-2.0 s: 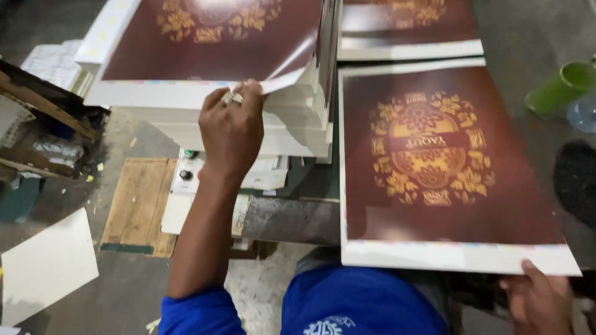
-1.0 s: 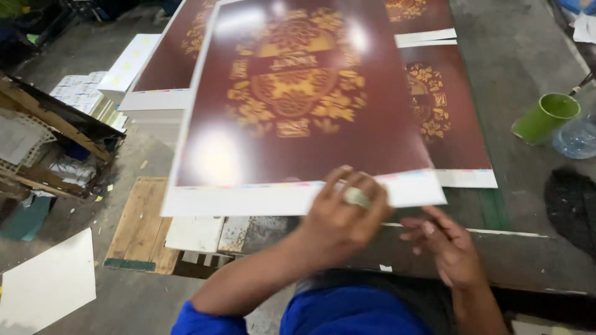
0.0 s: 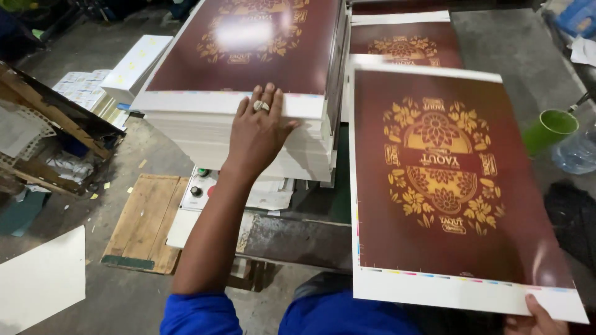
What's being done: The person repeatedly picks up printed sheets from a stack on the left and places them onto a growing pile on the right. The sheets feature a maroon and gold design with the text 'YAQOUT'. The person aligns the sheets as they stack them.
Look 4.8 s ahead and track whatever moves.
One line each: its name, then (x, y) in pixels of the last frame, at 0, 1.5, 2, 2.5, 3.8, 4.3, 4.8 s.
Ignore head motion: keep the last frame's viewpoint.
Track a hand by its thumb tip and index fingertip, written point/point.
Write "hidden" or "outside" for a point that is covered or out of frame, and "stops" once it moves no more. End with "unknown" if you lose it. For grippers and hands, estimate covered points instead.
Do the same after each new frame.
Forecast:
maroon and gold printed sheet: (442, 172) (473, 130) (473, 130) (473, 130) (473, 130) hidden hidden
maroon and gold printed sheet: (250, 33) (350, 103) (421, 138) (440, 172) (410, 40) stops
maroon and gold printed sheet: hidden (213, 42) (213, 42) (256, 38) (281, 65) (376, 100) (454, 153)
maroon and gold printed sheet: hidden hidden hidden hidden (167, 66) (167, 66) (253, 42)
left hand: (295, 122)/(277, 91) (406, 228)/(412, 196) (305, 119)/(296, 88) (285, 108)/(275, 91) (348, 162)/(356, 136) (367, 228)/(362, 187) (277, 113)/(274, 98)
right hand: (527, 298)/(527, 287) (437, 216)/(421, 197) (496, 252)/(502, 249) (512, 288)/(522, 274) (446, 228)/(437, 210) (486, 220)/(488, 210) (531, 285)/(525, 278)

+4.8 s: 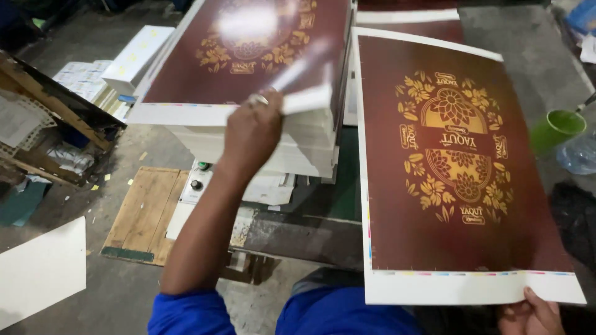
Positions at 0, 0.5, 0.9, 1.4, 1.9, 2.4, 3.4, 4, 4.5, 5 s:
maroon and gold printed sheet: (453, 154) (437, 178) (419, 147) (413, 38) (413, 38) (413, 38) (413, 38) (413, 38) hidden hidden
maroon and gold printed sheet: (256, 37) (254, 44) (250, 46) (285, 65) (365, 86) (449, 162) (420, 147) (419, 54) stops
maroon and gold printed sheet: hidden hidden hidden (173, 44) (173, 44) (173, 44) (251, 34) (330, 86) (424, 119) (426, 197)
left hand: (278, 109)/(275, 95) (285, 116)/(285, 93) (278, 102)/(281, 91) (336, 153)/(340, 135) (391, 235)/(390, 184) (299, 117)/(276, 77) (271, 82)/(272, 81) (401, 218)/(408, 191) (461, 334)/(460, 320) (482, 256)/(480, 233)
right hand: (527, 286)/(521, 279) (515, 296)/(519, 285) (481, 244)/(485, 233) (442, 234)/(439, 217) (461, 212)/(459, 195) (523, 296)/(513, 280) (481, 240)/(484, 229) (448, 232)/(427, 199) (510, 256)/(501, 250) (562, 284)/(558, 269)

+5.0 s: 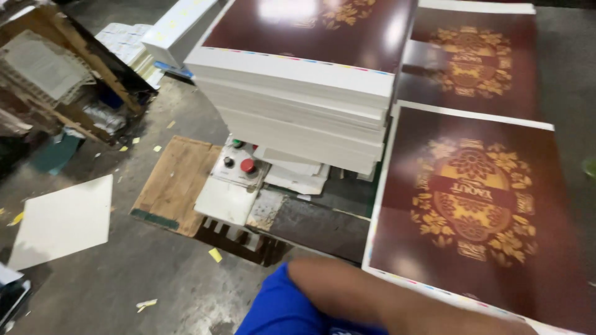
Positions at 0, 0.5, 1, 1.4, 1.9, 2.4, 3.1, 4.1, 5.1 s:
maroon and gold printed sheet: (473, 205) (494, 187) (476, 139) (515, 41) (515, 41) (515, 41) (515, 41) hidden hidden
maroon and gold printed sheet: (312, 19) (312, 19) (319, 15) (391, 33) (450, 106) (492, 179) (470, 168) hidden (518, 43)
maroon and gold printed sheet: hidden hidden hidden outside outside outside (332, 19) (502, 83) (496, 178)
maroon and gold printed sheet: hidden hidden hidden hidden hidden hidden hidden outside (354, 27)
left hand: (550, 275)/(554, 250) (348, 91)/(330, 54) (323, 74)/(322, 73) (398, 153)/(410, 134) (432, 230)/(438, 173) (335, 101)/(327, 68) (329, 100)/(326, 87) (433, 233)/(436, 181) (352, 108)/(346, 104)
right hand: (595, 320)/(593, 304) (556, 330)/(565, 316) (519, 238)/(525, 230) (475, 233)/(473, 216) (530, 252)/(535, 240) (550, 320)/(561, 312) (516, 274)/(524, 265) (508, 234)/(507, 220) (539, 313)/(544, 309)

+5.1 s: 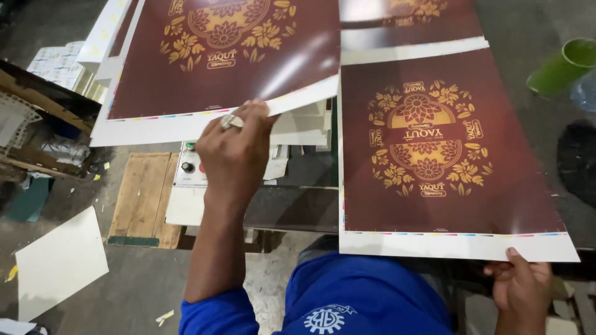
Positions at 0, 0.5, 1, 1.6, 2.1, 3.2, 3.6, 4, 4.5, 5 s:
maroon and gold printed sheet: (430, 147) (417, 122) outside outside outside outside outside hidden hidden hidden
maroon and gold printed sheet: (228, 33) (227, 31) (270, 30) (382, 88) (463, 114) (405, 111) (387, 1) stops
maroon and gold printed sheet: hidden (314, 92) (314, 92) (314, 92) (228, 16) (205, 16) (267, 44) (359, 61) (447, 124) (430, 154)
maroon and gold printed sheet: hidden hidden (82, 35) (82, 35) (82, 35) (82, 35) (82, 35) (82, 35) (82, 35) (203, 30)
left hand: (272, 110)/(263, 107) (263, 106)/(263, 98) (341, 152)/(341, 134) (306, 200)/(292, 189) (241, 104)/(243, 87) (233, 76)/(229, 77) (352, 164)/(356, 143) (370, 214)/(363, 171) (284, 93)/(257, 56) (259, 79)/(252, 76)
right hand: (511, 250)/(514, 246) (488, 203)/(488, 195) (457, 203)/(451, 185) (505, 209)/(510, 196) (530, 243)/(524, 236) (499, 201)/(496, 194) (438, 189)/(432, 170) (466, 184)/(466, 176) (530, 253)/(535, 240) (515, 258)/(521, 249)

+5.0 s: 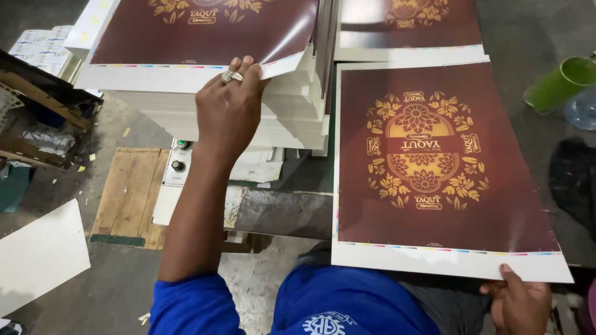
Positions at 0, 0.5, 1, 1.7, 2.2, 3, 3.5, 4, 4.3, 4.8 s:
maroon and gold printed sheet: (428, 158) (414, 119) (417, 2) (417, 2) (417, 2) (417, 2) (417, 2) (417, 2) (417, 2) hidden
maroon and gold printed sheet: (210, 17) (203, 10) hidden (431, 104) (440, 160) (418, 121) (430, 88) (411, 54) outside outside
maroon and gold printed sheet: hidden hidden outside outside (210, 2) (219, 14) (257, 19) outside (242, 9) (373, 60)
left hand: (261, 74)/(254, 70) (248, 74)/(253, 61) (380, 179)/(386, 151) (274, 99)/(253, 44) (242, 56)/(247, 54) (257, 98)/(263, 81) (293, 98)/(292, 91) (280, 115)/(281, 102) (335, 144)/(334, 134) (382, 193)/(373, 159)
right hand: (505, 266)/(511, 256) (486, 207)/(487, 199) (432, 198)/(426, 176) (507, 243)/(511, 225) (523, 277)/(530, 265) (489, 210)/(492, 198) (456, 190)/(472, 172) (417, 125)/(423, 113) (390, 144)/(390, 127) (473, 184)/(476, 170)

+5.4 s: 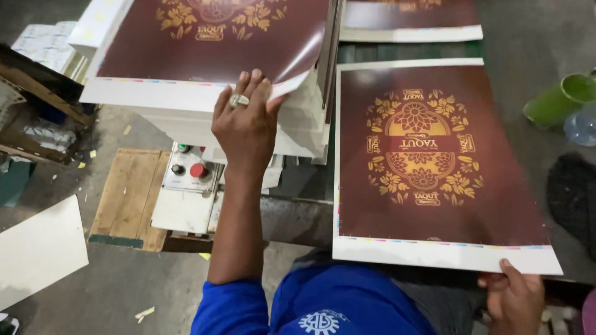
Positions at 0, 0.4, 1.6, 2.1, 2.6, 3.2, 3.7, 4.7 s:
maroon and gold printed sheet: (424, 154) (409, 112) hidden (409, 14) (409, 14) (409, 14) (409, 14) hidden
maroon and gold printed sheet: (216, 23) (217, 21) (414, 106) (444, 167) (415, 127) (411, 87) (407, 69) (407, 69)
maroon and gold printed sheet: hidden hidden outside (225, 15) (217, 24) (235, 30) (235, 24) (432, 152)
left hand: (284, 100)/(267, 83) (265, 106)/(266, 86) (298, 128)/(293, 97) (272, 100)/(266, 82) (264, 89)/(259, 85) (294, 108)/(287, 102) (287, 130)/(282, 123) (296, 111)/(266, 67)
right hand: (502, 261)/(508, 252) (473, 193)/(473, 186) (500, 230)/(502, 226) (533, 274)/(535, 270) (480, 206)/(489, 196) (404, 163)/(421, 138) (401, 148)/(421, 124) (512, 262)/(515, 256)

